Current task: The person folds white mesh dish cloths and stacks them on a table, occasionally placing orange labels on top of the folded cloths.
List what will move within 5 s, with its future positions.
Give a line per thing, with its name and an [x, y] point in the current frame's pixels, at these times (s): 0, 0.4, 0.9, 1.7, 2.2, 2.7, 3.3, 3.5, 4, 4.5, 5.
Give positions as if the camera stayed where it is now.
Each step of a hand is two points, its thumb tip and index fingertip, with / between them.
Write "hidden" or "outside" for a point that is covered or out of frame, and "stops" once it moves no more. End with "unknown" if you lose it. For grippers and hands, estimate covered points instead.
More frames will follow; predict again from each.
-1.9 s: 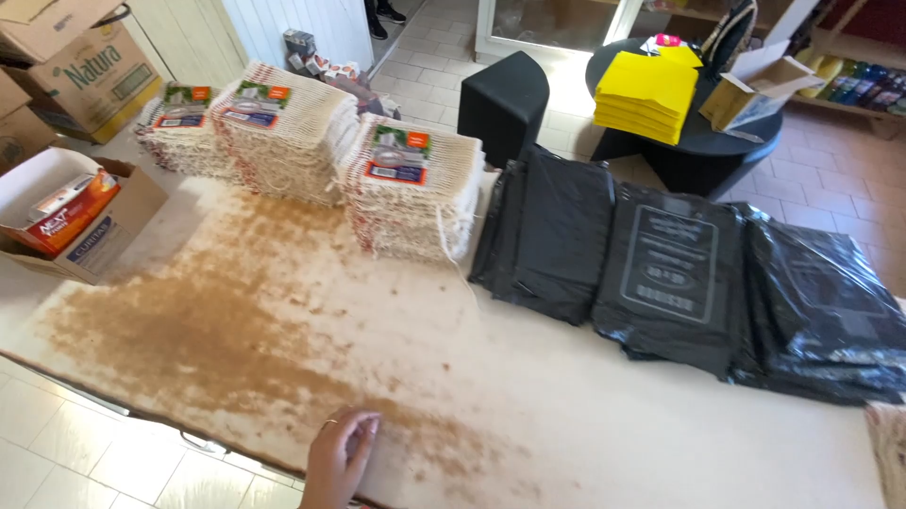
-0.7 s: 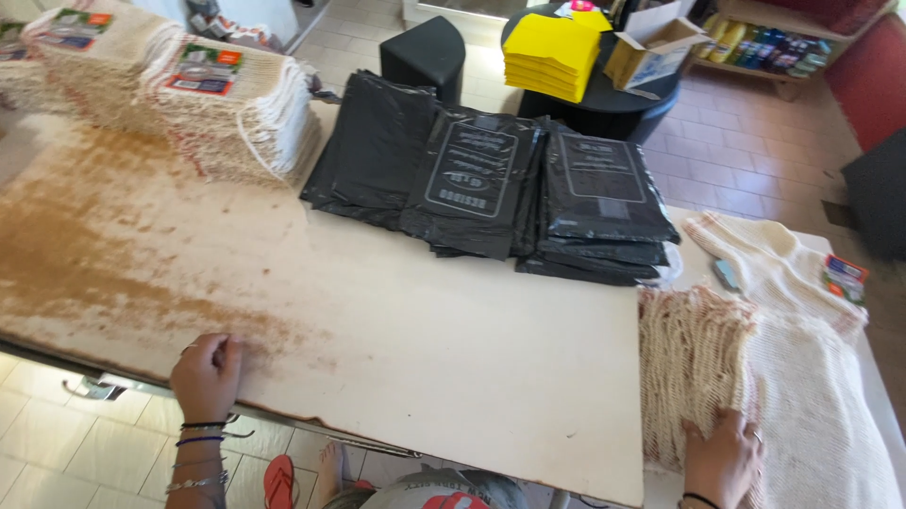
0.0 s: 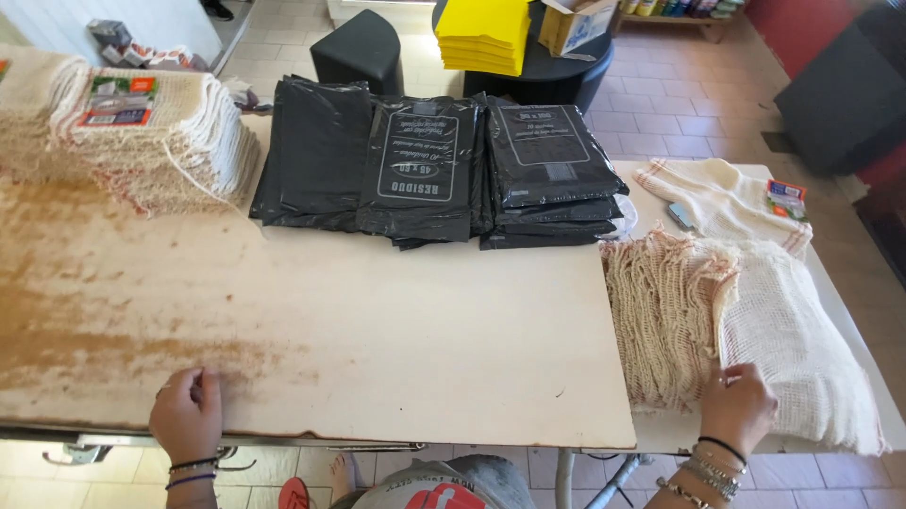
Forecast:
bunch of white mesh dish cloths: [786, 346] [764, 316] [742, 264] [288, 305] [245, 282] [208, 306] stops
white mesh cloth with orange label: [790, 344] [772, 313] [638, 314] [390, 316] [374, 326] [374, 349] [375, 347] [372, 347] [354, 333] [344, 343] [352, 337]
left hand: [208, 372]/[205, 378] [217, 369]/[221, 373] [210, 369]/[223, 370] [273, 341]/[262, 303] [255, 303]/[255, 284] [293, 283]/[296, 279] [271, 255]/[277, 253] [293, 268]/[279, 264] [234, 243]/[246, 272] [197, 276]/[221, 299] [186, 251]/[188, 268]
right hand: [713, 368]/[720, 375] [709, 335]/[764, 336] [661, 298]/[675, 299] [395, 374]/[412, 342] [433, 372]/[449, 350] [471, 295]/[475, 277] [484, 278]/[493, 275] [479, 274]/[488, 268] [476, 274]/[470, 260] [448, 285]/[438, 260] [464, 280]/[470, 277]

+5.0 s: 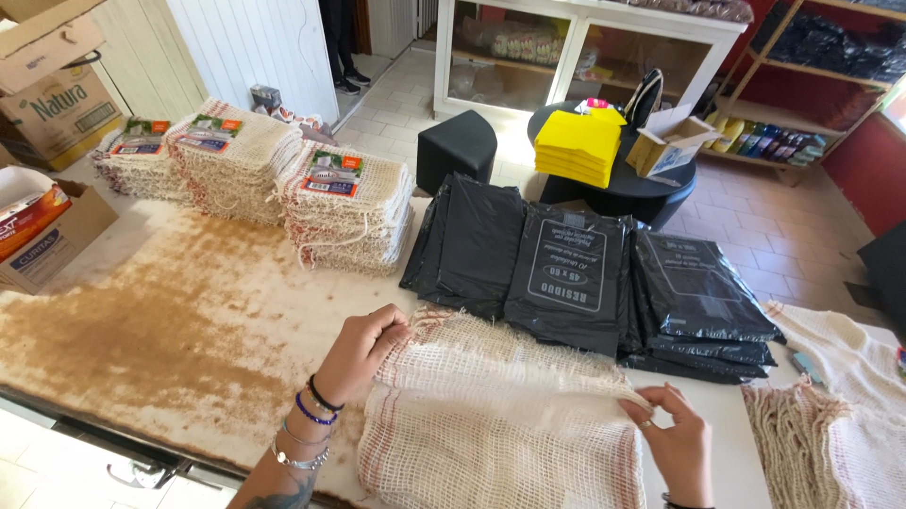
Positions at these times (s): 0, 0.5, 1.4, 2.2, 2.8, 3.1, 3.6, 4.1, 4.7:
white mesh cloth with orange label: [503, 438] [504, 448] [503, 458] [518, 471] [543, 461] [579, 444] [655, 395] [509, 451] [503, 463]
left hand: [409, 331]/[398, 344] [397, 384]/[394, 385] [523, 442]/[538, 440] [555, 417]/[555, 410] [547, 440]/[543, 403] [498, 334]/[538, 340] [590, 357]/[584, 344] [423, 450]/[456, 399] [441, 411]/[445, 384]
right hand: [625, 404]/[631, 403] [657, 470]/[667, 475] [585, 427]/[596, 415] [571, 428]/[587, 416] [626, 437]/[647, 432] [711, 425]/[752, 411] [837, 358]/[882, 351] [490, 351]/[471, 320] [588, 435]/[596, 425]

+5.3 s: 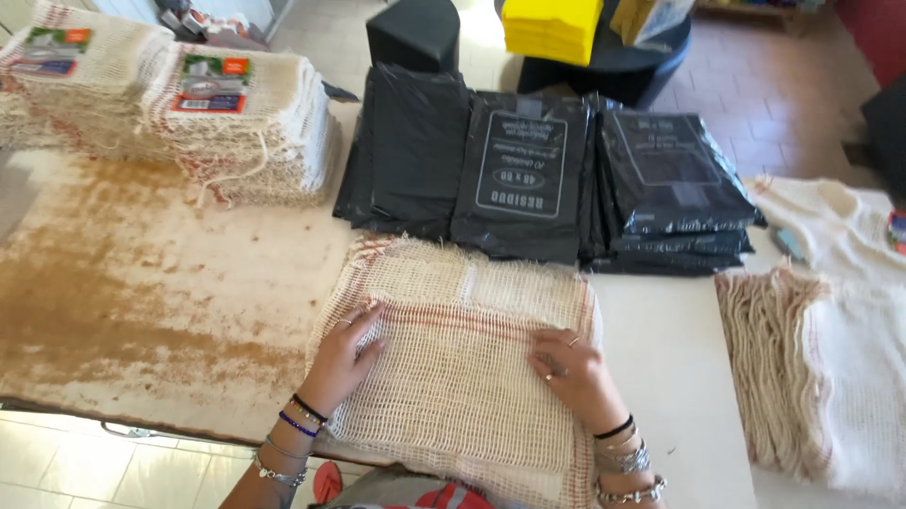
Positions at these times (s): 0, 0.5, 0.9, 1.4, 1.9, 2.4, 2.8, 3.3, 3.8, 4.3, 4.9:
white mesh cloth with orange label: [453, 385] [453, 384] [505, 386] [528, 384] [517, 387] [516, 392] [515, 391] [529, 393] [523, 413] [454, 393] [346, 355]
left hand: [388, 342]/[384, 303] [386, 332]/[386, 301] [525, 373]/[541, 311] [552, 361]/[556, 327] [470, 335]/[465, 323] [470, 442]/[480, 387] [481, 428]/[489, 346] [481, 316]/[499, 318] [411, 337]/[427, 336] [390, 372]/[395, 348] [266, 342]/[262, 294]
right hand: [533, 360]/[528, 350] [538, 392]/[552, 327] [551, 463]/[553, 338] [580, 432]/[555, 350] [585, 434]/[561, 347] [621, 502]/[586, 429] [519, 375]/[538, 332] [479, 452]/[473, 418] [582, 415]/[581, 406] [502, 420]/[500, 387] [375, 386]/[387, 318]

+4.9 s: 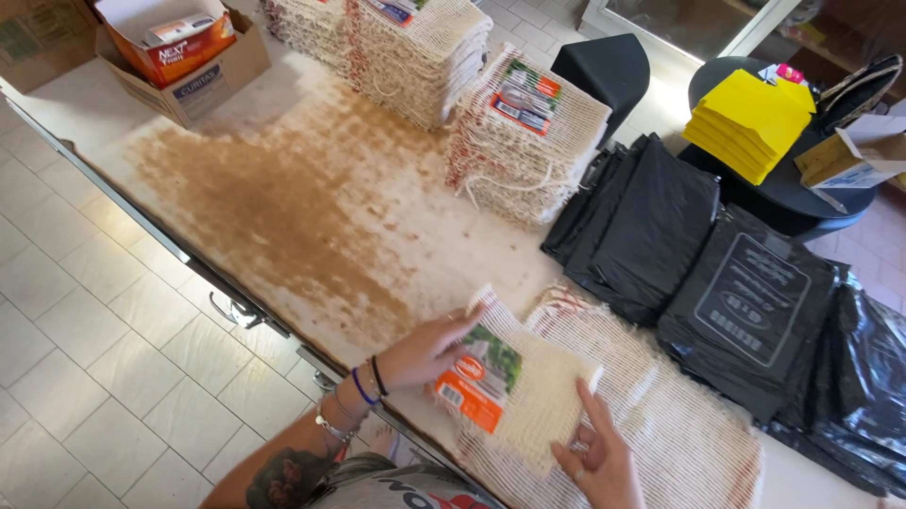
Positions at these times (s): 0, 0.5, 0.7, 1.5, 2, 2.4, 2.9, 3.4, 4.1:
white mesh cloth with orange label: [517, 389] [474, 247] stops
white mesh cloth with orange and blue label: [623, 414] [623, 414] [623, 414] [623, 414] [599, 451] [616, 473] [649, 505] outside outside
left hand: [473, 348]/[490, 304] [431, 229]/[437, 194] [425, 234]/[429, 204] [528, 392]/[531, 377] [555, 327]/[555, 313] [564, 350]/[568, 344] [666, 505]/outside outside outside
right hand: [555, 445]/[583, 384] [510, 319]/[517, 285] [548, 395]/[553, 358] outside [757, 480]/[770, 460] [769, 493]/[792, 505] outside outside outside

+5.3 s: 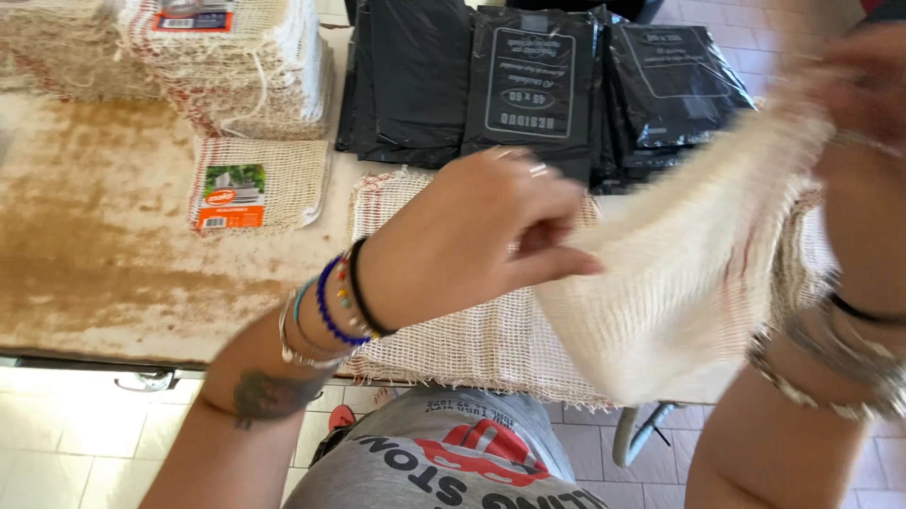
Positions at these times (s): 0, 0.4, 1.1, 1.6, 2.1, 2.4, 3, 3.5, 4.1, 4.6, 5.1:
white mesh cloth with orange and blue label: [679, 269] [470, 303] [472, 302] [469, 293] [470, 291] [463, 294] [468, 303] [495, 296] [519, 297] [527, 293] [533, 290]
left hand: [604, 277]/[537, 254] [342, 342]/[329, 352] [516, 236]/[506, 229] [519, 233]/[522, 224] [460, 277]/[447, 232] [399, 241]/[393, 220] [387, 266]/[374, 259] [423, 276]/[458, 236] [530, 229]/[529, 223] [550, 234]/[549, 227] [545, 257]/[563, 217]
right hand: [789, 144]/[821, 51] [373, 285]/[352, 245] [552, 225]/[557, 219] [557, 224]/[565, 213] [473, 315]/[489, 260] [492, 311]/[529, 271] [376, 361]/[390, 359] [501, 345]/[500, 339] [578, 337]/[593, 333] [546, 318]/[561, 297] [464, 351]/[509, 290]

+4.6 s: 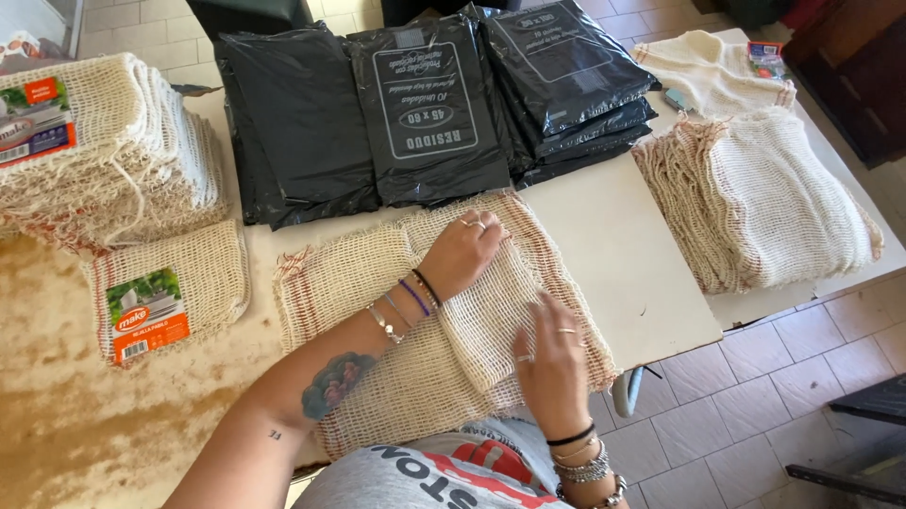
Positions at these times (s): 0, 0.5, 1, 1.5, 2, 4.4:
white mesh cloth with orange and blue label: [495, 308] [501, 303] [501, 299] [488, 329] [446, 348] [157, 298]
left hand: [499, 243]/[496, 237] [502, 267]/[507, 221] [423, 285]/[444, 270] [376, 299]/[361, 313] [368, 378]/[373, 351] [310, 345]/[298, 320]
right hand: [521, 330]/[529, 306] [452, 390]/[477, 316] [495, 375]/[475, 353] [544, 277]/[538, 284] [476, 353]/[464, 313] [589, 470]/[579, 472]

